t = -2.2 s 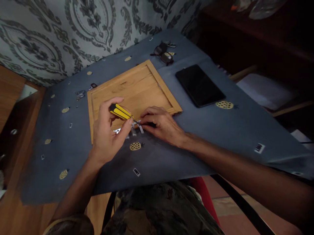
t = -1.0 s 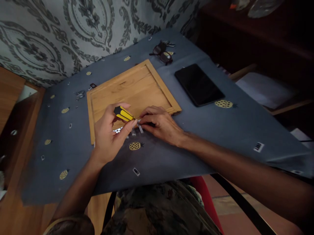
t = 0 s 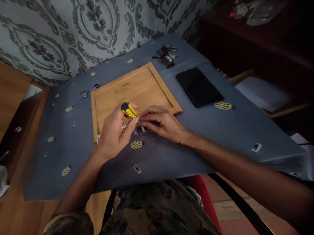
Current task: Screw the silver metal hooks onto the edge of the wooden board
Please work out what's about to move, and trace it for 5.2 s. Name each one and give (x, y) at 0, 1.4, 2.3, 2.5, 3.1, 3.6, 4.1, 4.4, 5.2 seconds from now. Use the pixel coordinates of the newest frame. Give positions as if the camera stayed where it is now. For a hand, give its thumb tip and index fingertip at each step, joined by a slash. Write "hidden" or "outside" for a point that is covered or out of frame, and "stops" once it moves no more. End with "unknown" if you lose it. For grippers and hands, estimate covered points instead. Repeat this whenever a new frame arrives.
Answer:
yellow and black screwdriver: (132, 113) (130, 114) (124, 115) (125, 116) (126, 117) (129, 116) (127, 111) (128, 112) (131, 109)
left hand: (137, 119)/(137, 109) (137, 118)/(136, 114) (131, 119)/(131, 114) (132, 119)/(132, 116) (133, 119)/(133, 116) (134, 120)/(136, 117) (134, 115)/(135, 114) (136, 117)/(137, 115) (136, 115)/(134, 101)

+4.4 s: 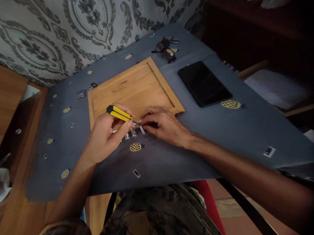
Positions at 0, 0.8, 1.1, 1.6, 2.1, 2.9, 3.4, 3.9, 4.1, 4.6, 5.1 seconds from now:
left hand: (133, 120)/(133, 118) (133, 117)/(129, 103) (132, 118)/(129, 100) (130, 120)/(130, 101) (131, 119)/(129, 100) (134, 122)/(123, 90) (130, 117)/(121, 106) (129, 119)/(119, 109) (129, 120)/(121, 109) (128, 122)/(119, 98) (127, 119)/(124, 100)
right hand: (144, 125)/(138, 127) (143, 125)/(139, 127) (148, 124)/(143, 125) (142, 134)/(141, 135) (130, 115)/(129, 111) (117, 114)/(114, 111) (146, 120)/(137, 119) (150, 126)/(137, 127) (148, 126)/(137, 127) (145, 126)/(138, 127) (145, 125)/(138, 127)

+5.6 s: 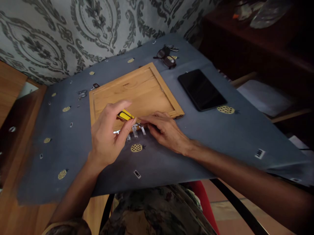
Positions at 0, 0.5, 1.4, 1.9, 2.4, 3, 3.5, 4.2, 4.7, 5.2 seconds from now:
left hand: (132, 119)/(132, 103) (132, 120)/(133, 103) (133, 120)/(133, 102) (132, 117)/(126, 96) (126, 117)/(117, 99) (130, 118)/(121, 101) (131, 118)/(128, 103) (128, 118)/(120, 103) (128, 118)/(122, 104) (131, 118)/(126, 104)
right hand: (150, 125)/(136, 121) (147, 133)/(138, 118) (143, 135)/(136, 120) stops

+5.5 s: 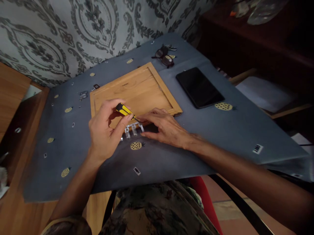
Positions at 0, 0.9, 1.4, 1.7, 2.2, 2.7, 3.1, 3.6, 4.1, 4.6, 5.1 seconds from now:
yellow and black screwdriver: (128, 113) (126, 112) (128, 110) (129, 109) (129, 108) (130, 107) (132, 106) (134, 104) (130, 112) (113, 113) (121, 115)
left hand: (130, 116)/(127, 102) (129, 114)/(124, 102) (131, 112)/(127, 101) (132, 112)/(128, 99) (132, 111)/(132, 93) (133, 110)/(135, 95) (134, 108)/(139, 94) (136, 106)/(144, 95) (129, 111)/(133, 97) (118, 113)/(110, 96) (123, 117)/(119, 100)

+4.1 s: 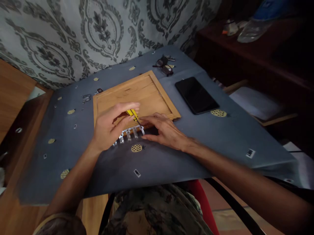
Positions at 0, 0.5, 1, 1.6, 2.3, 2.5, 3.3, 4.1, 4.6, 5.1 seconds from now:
yellow and black screwdriver: (134, 116) (119, 116) (125, 117) (129, 117) (128, 118) (129, 118) (131, 115) (133, 116) (128, 112) (122, 109)
left hand: (133, 114)/(138, 101) (123, 116)/(118, 100) (127, 119)/(125, 104) (130, 120)/(129, 105) (131, 119)/(130, 107) (132, 119)/(132, 106) (136, 119)/(128, 103) (139, 122)/(137, 105) (131, 119)/(125, 99) (126, 113)/(119, 95)
right hand: (142, 136)/(137, 119) (143, 136)/(137, 120) (143, 136)/(137, 120) (143, 136)/(137, 120) (142, 136)/(138, 127) stops

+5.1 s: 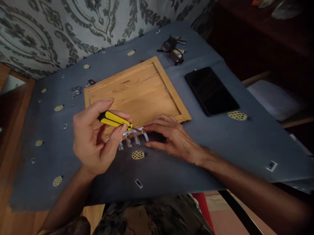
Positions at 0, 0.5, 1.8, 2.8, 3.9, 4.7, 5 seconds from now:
yellow and black screwdriver: (119, 121) (128, 123) (130, 126) (133, 125) stops
left hand: (126, 125)/(114, 102) (132, 127)/(126, 107) (132, 130)/(128, 111) (139, 127)/(142, 108) (134, 128)/(141, 105) (136, 125)/(136, 106) (134, 127)/(135, 103)

